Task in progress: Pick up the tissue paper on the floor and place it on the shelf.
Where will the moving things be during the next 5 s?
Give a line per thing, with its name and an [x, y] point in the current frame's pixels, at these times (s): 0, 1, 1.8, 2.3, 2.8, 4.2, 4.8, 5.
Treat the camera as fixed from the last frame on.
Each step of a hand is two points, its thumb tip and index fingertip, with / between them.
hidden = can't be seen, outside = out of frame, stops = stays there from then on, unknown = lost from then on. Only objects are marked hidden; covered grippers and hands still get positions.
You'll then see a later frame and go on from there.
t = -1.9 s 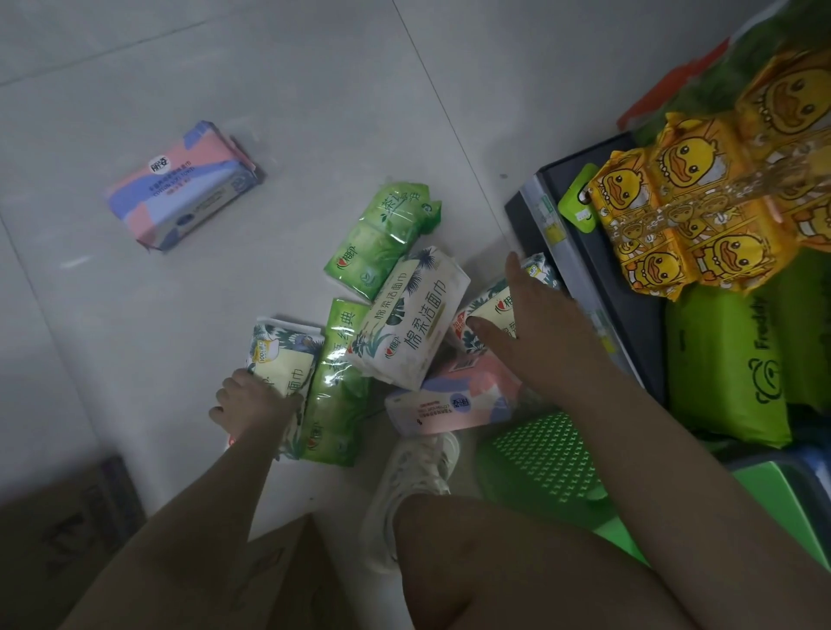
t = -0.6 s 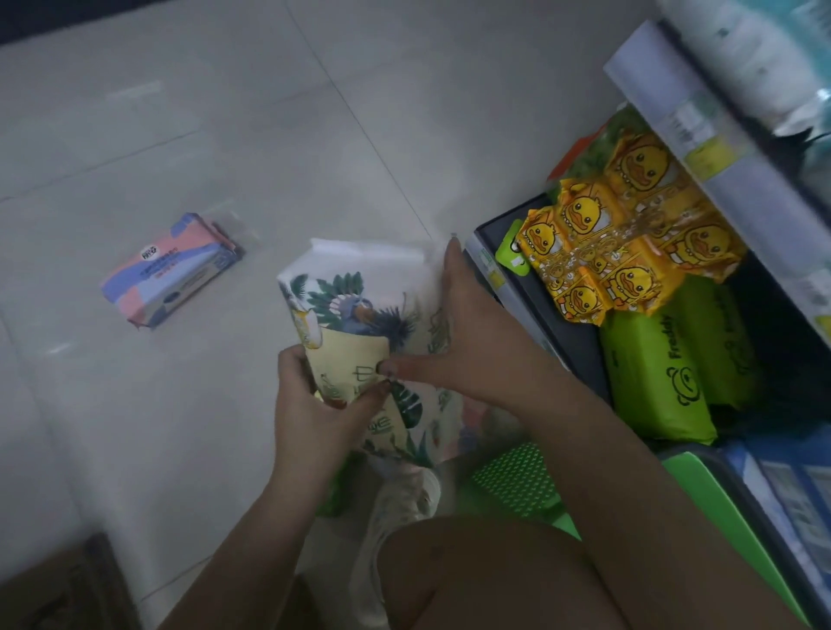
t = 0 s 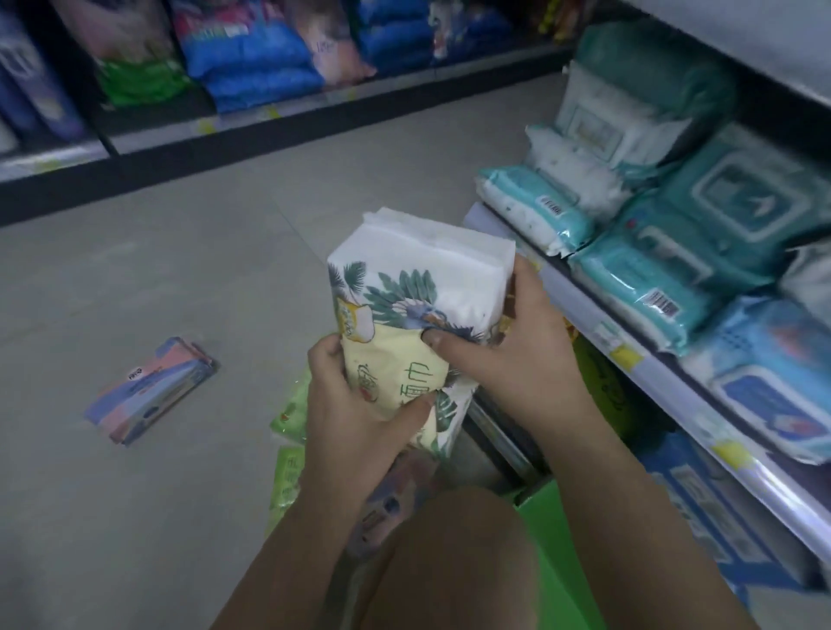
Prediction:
leaf-print face towel pack: [415, 327] hidden hidden outside outside outside outside outside

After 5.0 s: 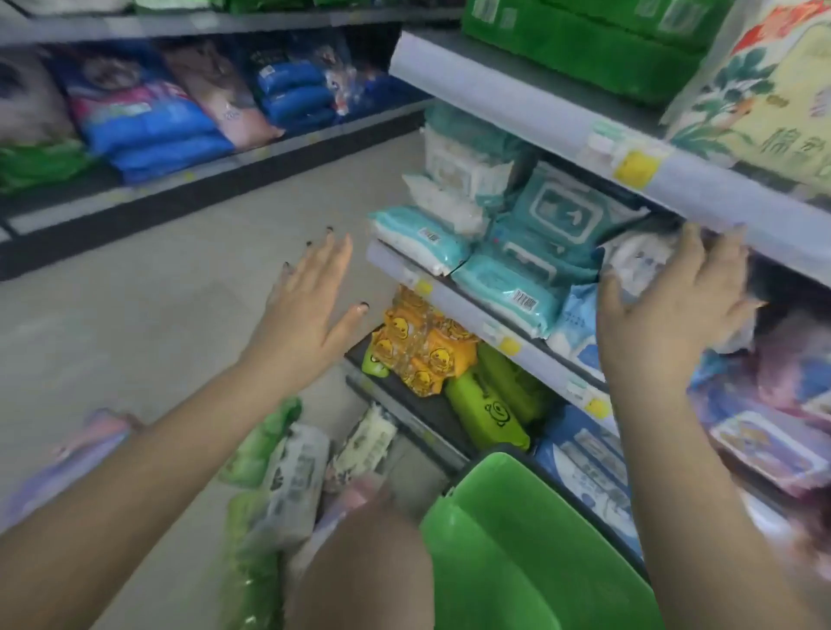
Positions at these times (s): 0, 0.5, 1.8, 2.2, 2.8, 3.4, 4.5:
leaf-print face towel pack: [292, 483] [292, 483] [294, 467] [287, 467] [325, 417] [470, 398] outside
left hand: [364, 303]/[342, 236] [296, 434]/[279, 399] [319, 499]/[277, 455] [310, 485]/[267, 454] [320, 464]/[289, 400] [410, 442]/[469, 362] outside
right hand: [612, 271]/[695, 224] [356, 401]/[376, 348] [399, 442]/[413, 400] [394, 437]/[408, 395] [404, 417]/[426, 369] [543, 431]/[625, 291] unknown

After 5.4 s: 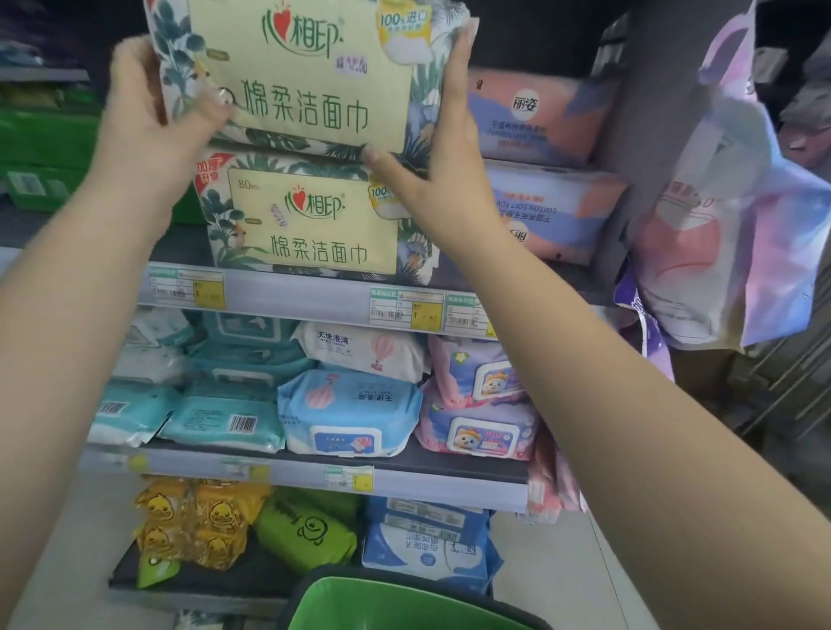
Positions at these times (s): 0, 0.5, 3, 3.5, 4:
left hand: [228, 106]/[198, 65] [215, 92]/[170, 71] unknown
right hand: [375, 142]/[471, 42] [383, 133]/[448, 85] outside/[199, 580] outside/[204, 581] outside/[203, 590]

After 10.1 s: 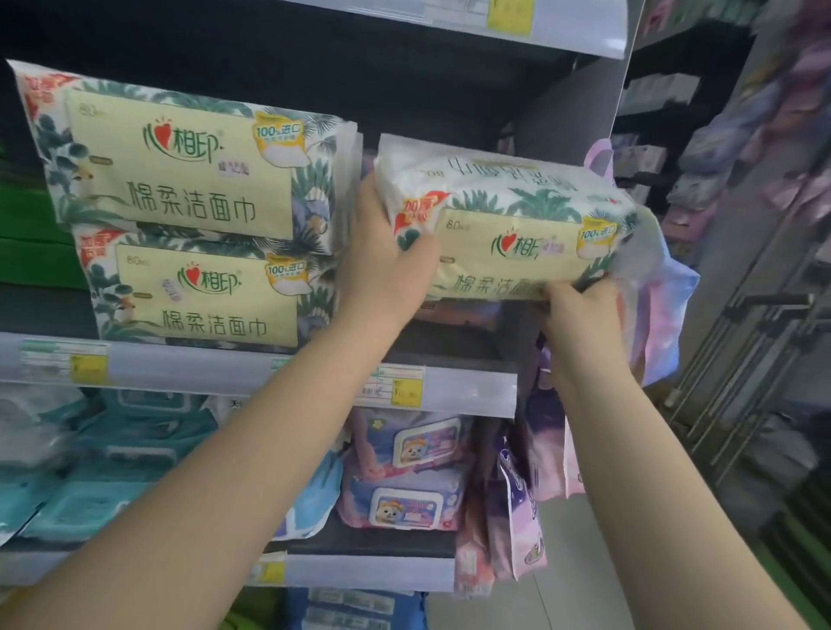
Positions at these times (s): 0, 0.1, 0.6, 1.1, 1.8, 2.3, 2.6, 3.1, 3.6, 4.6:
leaf-print face towel pack: [506, 223] [504, 209] [460, 201] [452, 199] [450, 190] stops
left hand: [431, 236]/[405, 174] [425, 217]/[407, 176] [389, 209]/[345, 149] [430, 268]/[407, 196] [312, 374]/[315, 276] outside outside outside outside unknown
right hand: [547, 290]/[570, 268] [542, 280]/[569, 252] [470, 276]/[534, 241] [440, 282]/[484, 239] [330, 390]/[341, 298] outside outside outside outside [117, 617]/[258, 471]

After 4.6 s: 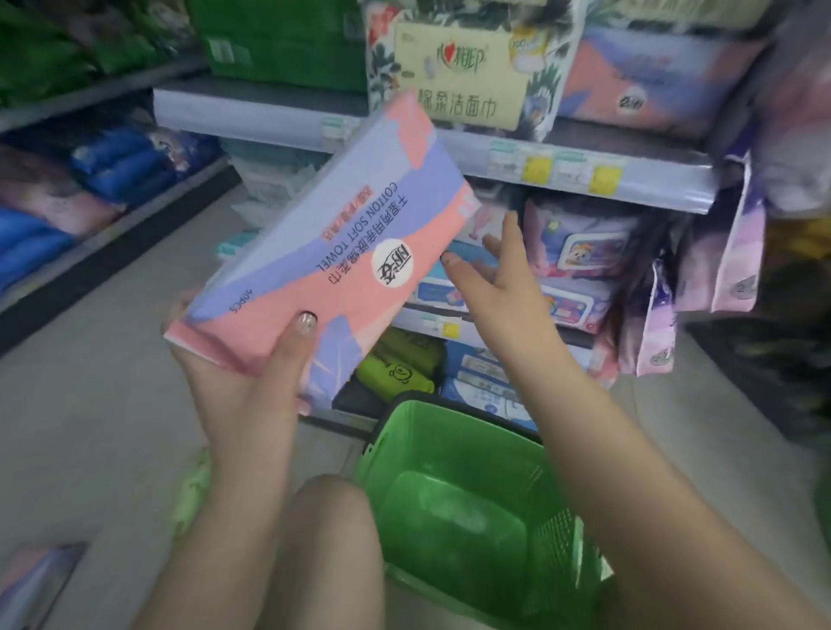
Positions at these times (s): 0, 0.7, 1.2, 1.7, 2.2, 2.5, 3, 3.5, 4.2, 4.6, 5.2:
pink and blue cotton towel pack: [331, 260] [736, 46] [784, 0] [709, 19] [667, 77] [664, 82] [641, 91] [649, 89] [620, 95] [620, 95] hidden
left hand: [303, 316]/[247, 281] [630, 258]/[581, 197] [602, 225]/[609, 172] [590, 248]/[602, 199] [586, 239]/[599, 202] [610, 189]/[626, 131] [583, 181]/[586, 121] [436, 188]/[431, 126] [393, 209]/[386, 151] [339, 257]/[329, 205] [223, 479]/[201, 448]
right hand: [447, 252]/[506, 203] [665, 128]/[780, 26] [753, 51]/outside [726, 53]/outside [685, 88]/[650, 13] [678, 100]/[650, 15] [664, 106]/outside [603, 119]/[650, 20] [605, 81]/[647, 4] [358, 264]/[365, 225] [237, 460]/[215, 417]

